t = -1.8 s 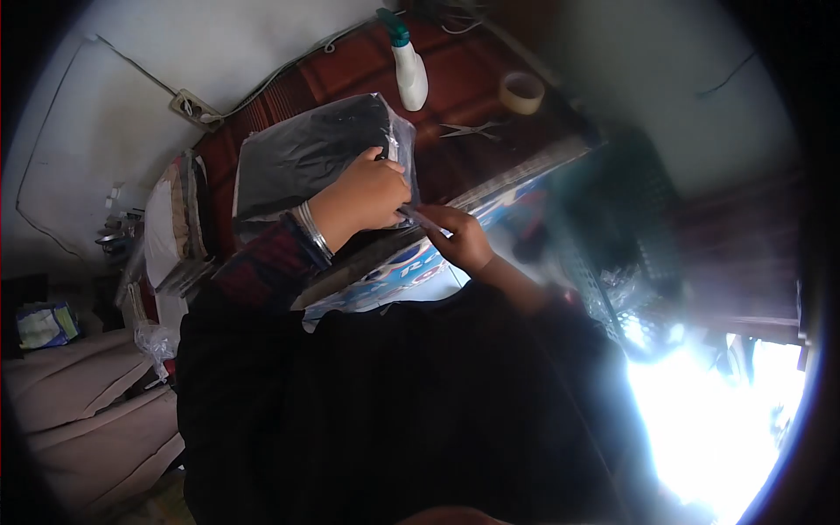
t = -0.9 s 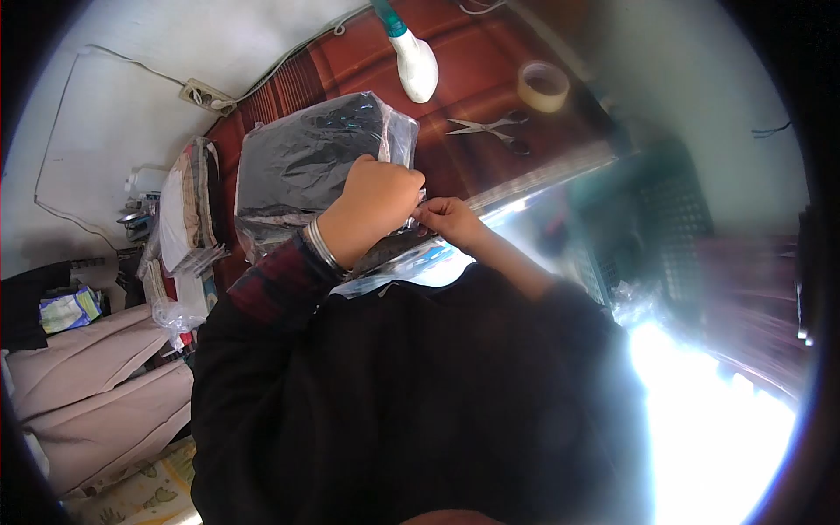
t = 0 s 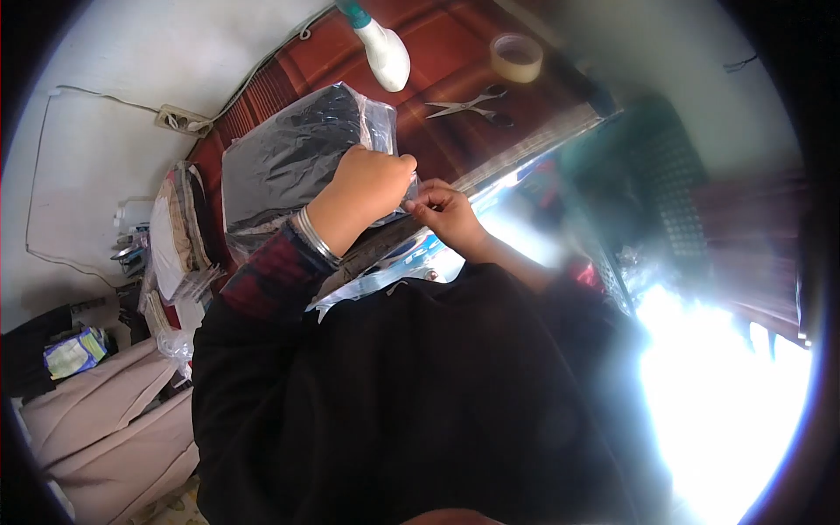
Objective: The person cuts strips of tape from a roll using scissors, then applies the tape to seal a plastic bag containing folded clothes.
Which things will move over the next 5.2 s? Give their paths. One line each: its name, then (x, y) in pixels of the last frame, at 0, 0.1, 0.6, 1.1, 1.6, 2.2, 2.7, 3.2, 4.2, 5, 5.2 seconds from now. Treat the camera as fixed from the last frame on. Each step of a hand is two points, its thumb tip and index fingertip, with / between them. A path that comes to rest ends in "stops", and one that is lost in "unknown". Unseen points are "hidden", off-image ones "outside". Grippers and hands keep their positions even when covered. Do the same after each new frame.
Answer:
strip of clear tape: hidden hidden hidden hidden hidden hidden hidden (422, 201) (399, 201) hidden hidden
left hand: (409, 176)/(397, 174) (407, 172)/(394, 171) (391, 177)/(389, 173) (382, 176)/(381, 166) (390, 218)/(395, 187) (396, 230)/(393, 184) (390, 226)/(385, 183) (394, 225)/(391, 183) stops
right hand: (404, 206)/(408, 208) (405, 199)/(407, 202) (396, 190)/(399, 198) (397, 199)/(396, 202) (405, 196)/(402, 202) (620, 84)/(621, 98) (631, 92)/(635, 95) (433, 198)/(430, 197) (401, 202)/(410, 187) (447, 216)/(449, 211) (572, 93)/(577, 94)

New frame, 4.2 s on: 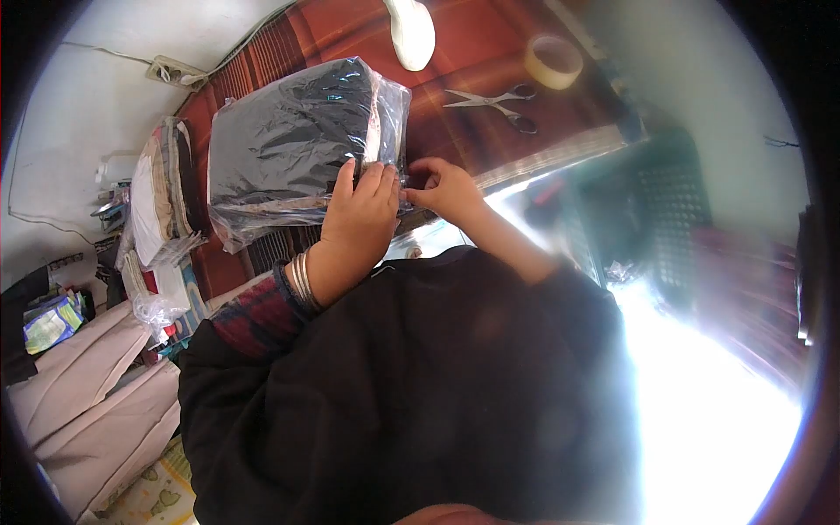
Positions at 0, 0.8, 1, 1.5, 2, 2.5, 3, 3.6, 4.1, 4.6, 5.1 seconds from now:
clear plastic bag of folded dark clothes: (306, 151) (307, 151) (318, 150) (314, 146) (304, 153) (299, 156) (295, 158) (297, 158) (304, 151) (324, 135) (303, 148)
strip of clear tape: hidden hidden hidden hidden hidden (410, 178) (389, 169) hidden hidden hidden hidden
left hand: (391, 222)/(397, 177) (394, 221)/(398, 177) (398, 221)/(401, 177) (403, 219)/(397, 174) (398, 215)/(396, 181) (390, 213)/(385, 184) (389, 212)/(382, 180) (395, 210)/(384, 177) (391, 187)/(377, 155) (360, 191)/(350, 185) (340, 196)/(327, 203)
right hand: (404, 197)/(416, 180) (452, 219)/(454, 214) (607, 117)/(610, 118) (640, 105)/(638, 109) (671, 100)/(675, 99) (423, 175)/(420, 165) (401, 169)/(397, 155) (403, 135)/(424, 123) (430, 190)/(433, 183) (637, 87)/(638, 97) (664, 87)/(665, 88)

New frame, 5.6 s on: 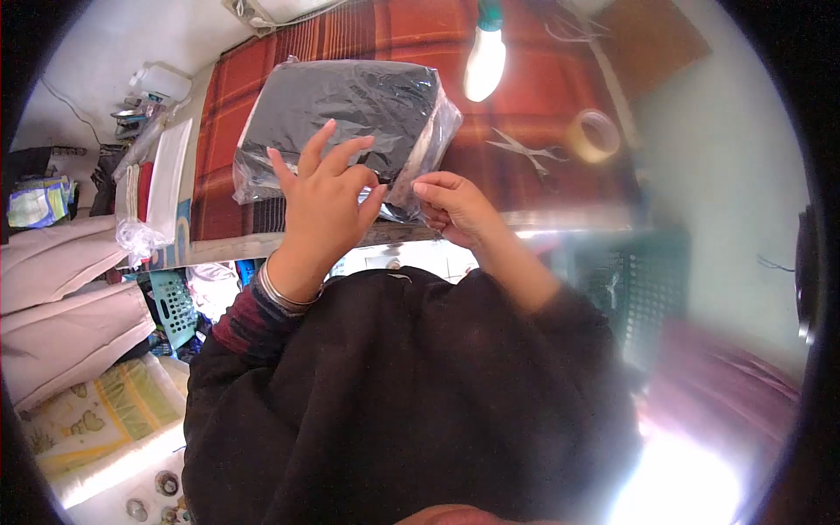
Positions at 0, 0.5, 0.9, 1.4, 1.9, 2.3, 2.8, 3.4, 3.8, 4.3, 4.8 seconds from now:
clear plastic bag of folded dark clothes: (346, 138) (337, 138) (340, 134) (342, 126) (316, 138) (311, 159) (285, 130) (222, 165) (206, 182) (196, 188) (236, 170)
left hand: (376, 189)/(367, 190) (374, 190)/(366, 192) (386, 190)/(368, 186) (402, 175)/(397, 120) (278, 195)/(252, 172) (227, 168)/(259, 172) (216, 103)/(242, 90) (190, 209)/(178, 140) (137, 185)/(141, 164) (133, 206)/(137, 202) (145, 231)/(115, 192)
right hand: (419, 186)/(415, 186) (409, 177)/(410, 179) (407, 178)/(410, 174) (423, 173)/(450, 160) (395, 133)/(426, 71) (412, 121)/(414, 140) (309, 61)/(335, 66) (268, 206)/(335, 81) (306, 109)/(304, 86) (346, 102)/(364, 112) (326, 80)/(334, 65)

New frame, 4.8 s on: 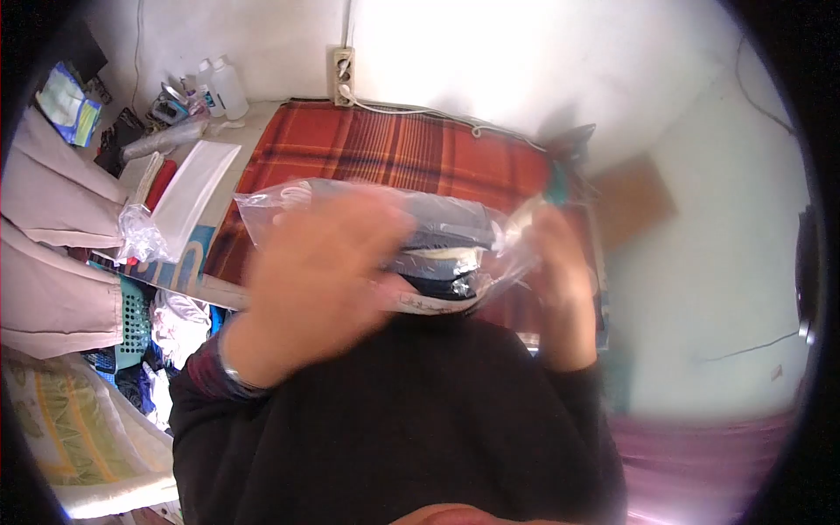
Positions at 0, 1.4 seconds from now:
left hand: (382, 269)/(377, 211) (433, 322)/(439, 246)
right hand: (523, 229)/(532, 223) (447, 293)/(499, 183)

